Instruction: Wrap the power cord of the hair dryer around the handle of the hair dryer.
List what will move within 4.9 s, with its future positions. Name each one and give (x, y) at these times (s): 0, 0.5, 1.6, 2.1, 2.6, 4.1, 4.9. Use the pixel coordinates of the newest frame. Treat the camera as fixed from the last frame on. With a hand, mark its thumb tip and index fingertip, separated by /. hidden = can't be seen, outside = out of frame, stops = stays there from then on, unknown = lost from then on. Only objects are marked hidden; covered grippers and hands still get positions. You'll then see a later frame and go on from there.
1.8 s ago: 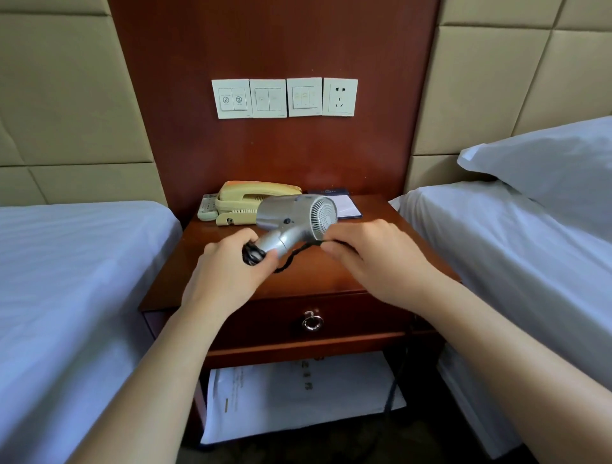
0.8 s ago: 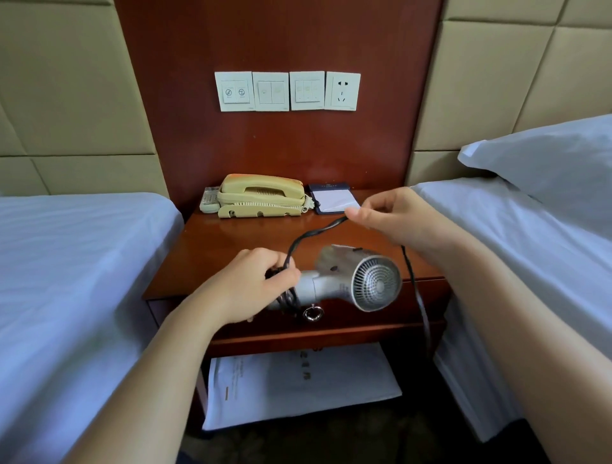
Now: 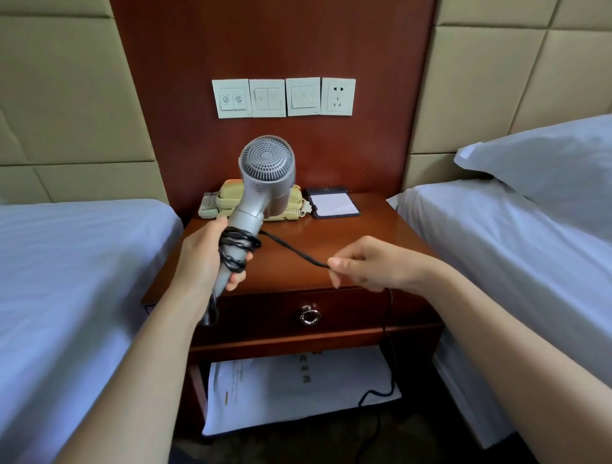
silver hair dryer with black cord: (254, 199) (290, 246) (304, 277) (264, 208) (266, 227) (274, 211) (320, 285)
left hand: (227, 217)/(247, 242) (271, 236)/(269, 269) (263, 262)/(254, 285) (233, 213)/(263, 256) (237, 227)/(237, 259) (252, 214)/(266, 255) (287, 239)/(273, 286)
right hand: (325, 259)/(338, 287) (293, 229)/(306, 248) (334, 208)/(363, 238) (328, 237)/(348, 264) (296, 281)/(296, 305) (319, 276)/(318, 303) (283, 252)/(296, 252)

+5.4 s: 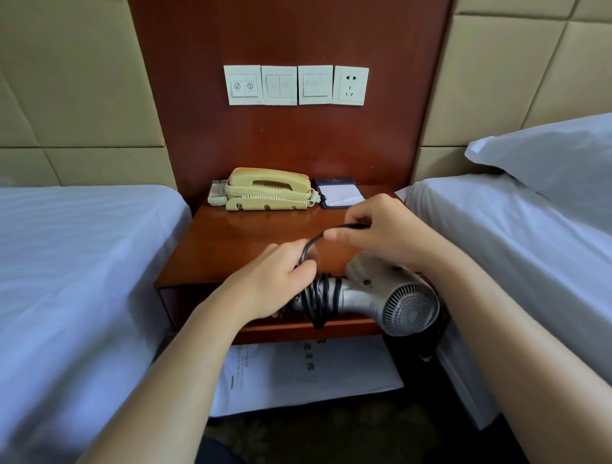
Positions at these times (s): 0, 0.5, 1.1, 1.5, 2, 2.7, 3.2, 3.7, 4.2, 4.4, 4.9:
silver hair dryer with black cord: (361, 297) (348, 261) (281, 197) (319, 244) (364, 308) (369, 281) (288, 207) (332, 272) (381, 328) (360, 271) (301, 198)
left hand: (314, 257)/(309, 274) (279, 234)/(300, 222) (228, 227)/(246, 233) (277, 218)/(269, 251) (314, 256)/(294, 286) (313, 243)/(303, 283) (248, 207)/(258, 241) (289, 223)/(280, 268) (348, 293)/(311, 315) (326, 250)/(310, 285) (273, 219)/(309, 242)
right hand: (321, 232)/(359, 241) (367, 241)/(377, 250) (331, 268)/(350, 286) (337, 230)/(355, 241) (339, 247)/(364, 253) (395, 282)/(359, 272) (310, 289)/(319, 319) (309, 244)/(332, 252) (322, 251)/(347, 262) (342, 242)/(345, 251) (325, 238)/(321, 235)

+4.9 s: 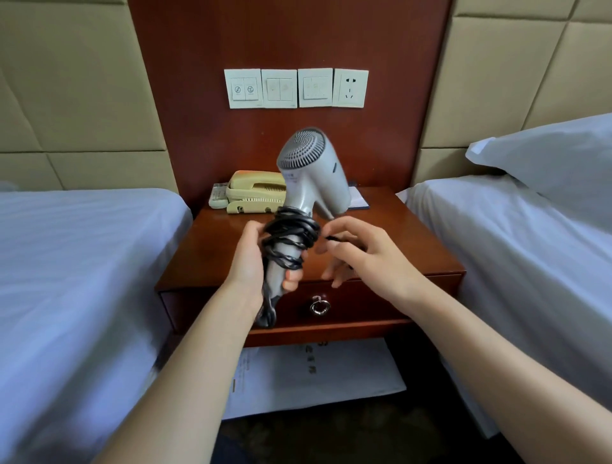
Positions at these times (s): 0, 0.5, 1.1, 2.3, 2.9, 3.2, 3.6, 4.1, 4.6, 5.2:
silver hair dryer with black cord: (301, 201) (311, 225) (316, 222) (325, 236) (319, 241) (320, 241) (327, 238) (333, 236) (334, 233) (337, 230)
left hand: (273, 223)/(310, 245) (301, 227)/(316, 249) (300, 223)/(320, 241) (301, 235)/(310, 227) (306, 220)/(308, 232) (305, 219)/(313, 234) (321, 221)/(316, 236) (320, 218)/(316, 228) (320, 225)/(315, 236) (321, 222)/(319, 231)
right hand: (326, 242)/(321, 238) (328, 239)/(327, 237) (335, 233)/(331, 224) (323, 236)/(324, 244) (331, 244)/(330, 219) (326, 246)/(324, 243) (324, 240)/(331, 240) (332, 243)/(341, 245) (326, 237)/(338, 245) (328, 230)/(344, 238)

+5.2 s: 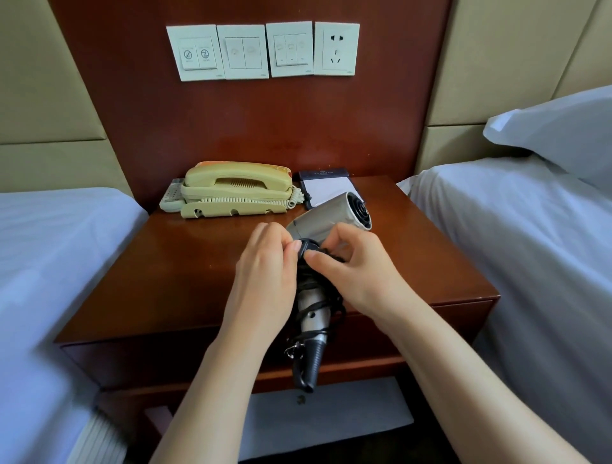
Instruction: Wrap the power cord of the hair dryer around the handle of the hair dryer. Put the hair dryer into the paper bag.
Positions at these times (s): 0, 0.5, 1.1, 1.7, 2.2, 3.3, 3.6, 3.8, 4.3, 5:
silver hair dryer with black cord: (316, 247) (318, 241) (327, 244) (333, 240) (353, 226) (370, 214) (362, 221) stops
white paper bag with gold print: (311, 416) (311, 416) (311, 416) (311, 416) (311, 416) (311, 416) (311, 416) (311, 416) (311, 416) (290, 414)
left hand: (292, 236)/(290, 249) (296, 248)/(296, 248) (309, 245)/(312, 251) (322, 250)/(319, 238) (347, 251)/(352, 228) (339, 286)/(336, 264) (312, 413)/(313, 380) outside/(283, 452) outside (235, 449)/(235, 457)
right hand: (302, 248)/(325, 260) (312, 248)/(330, 253) (322, 244)/(340, 252) (357, 236)/(352, 236) (359, 245)/(356, 241) (371, 265)/(367, 251) (376, 371)/(367, 367) (346, 442)/(340, 438) outside (327, 430)/(332, 439)

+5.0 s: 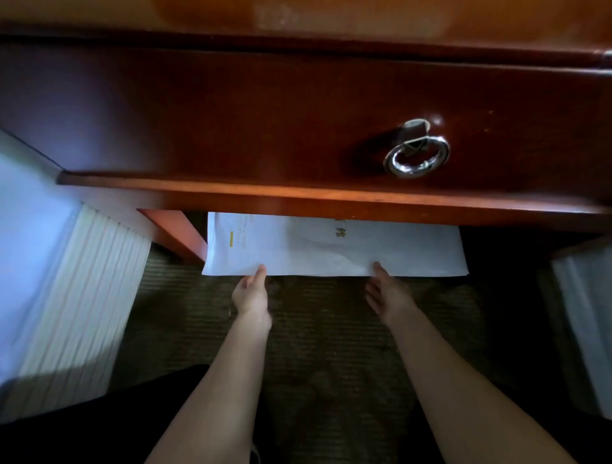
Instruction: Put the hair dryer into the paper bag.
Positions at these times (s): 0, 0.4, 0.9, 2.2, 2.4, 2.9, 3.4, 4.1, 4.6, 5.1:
left hand: (265, 265)/(264, 271) (254, 274)/(249, 267) (99, 294)/(100, 342) unknown
right hand: (368, 266)/(369, 274) (379, 273)/(383, 273) (607, 345)/outside unknown

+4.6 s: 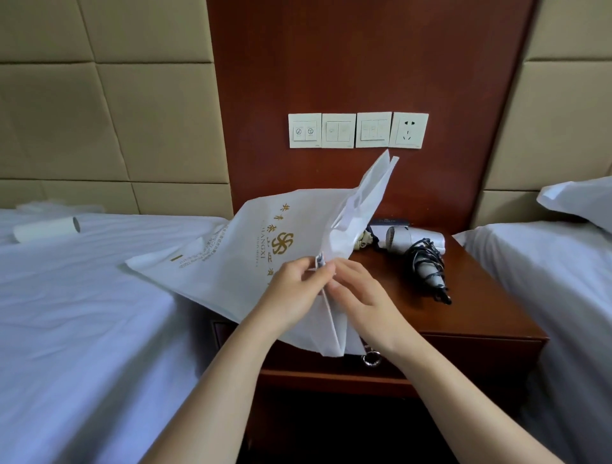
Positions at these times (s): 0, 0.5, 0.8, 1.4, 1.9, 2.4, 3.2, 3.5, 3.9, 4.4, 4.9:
white paper bag with gold print: (273, 254) (280, 259) (284, 261) (286, 276) (274, 283) (279, 295) (292, 268) (302, 247) (328, 293) (342, 307) (313, 312)
left hand: (334, 261)/(343, 271) (301, 269)/(288, 286) (300, 266)/(286, 283) (317, 296)/(328, 274) (312, 281)/(314, 272) (296, 279)/(302, 285) (273, 177)/(283, 168) (305, 145)/(277, 126) (368, 190)/(320, 189) (392, 194)/(347, 206) (348, 179)/(324, 238)
right hand: (325, 279)/(309, 265) (358, 277)/(370, 227) (400, 280)/(408, 277) (344, 275)/(349, 248) (317, 287)/(303, 266) (336, 292)/(322, 281) (338, 313)/(336, 298) (353, 307)/(349, 301) (375, 281)/(363, 292) (457, 245)/(447, 261) (418, 268)/(444, 264)

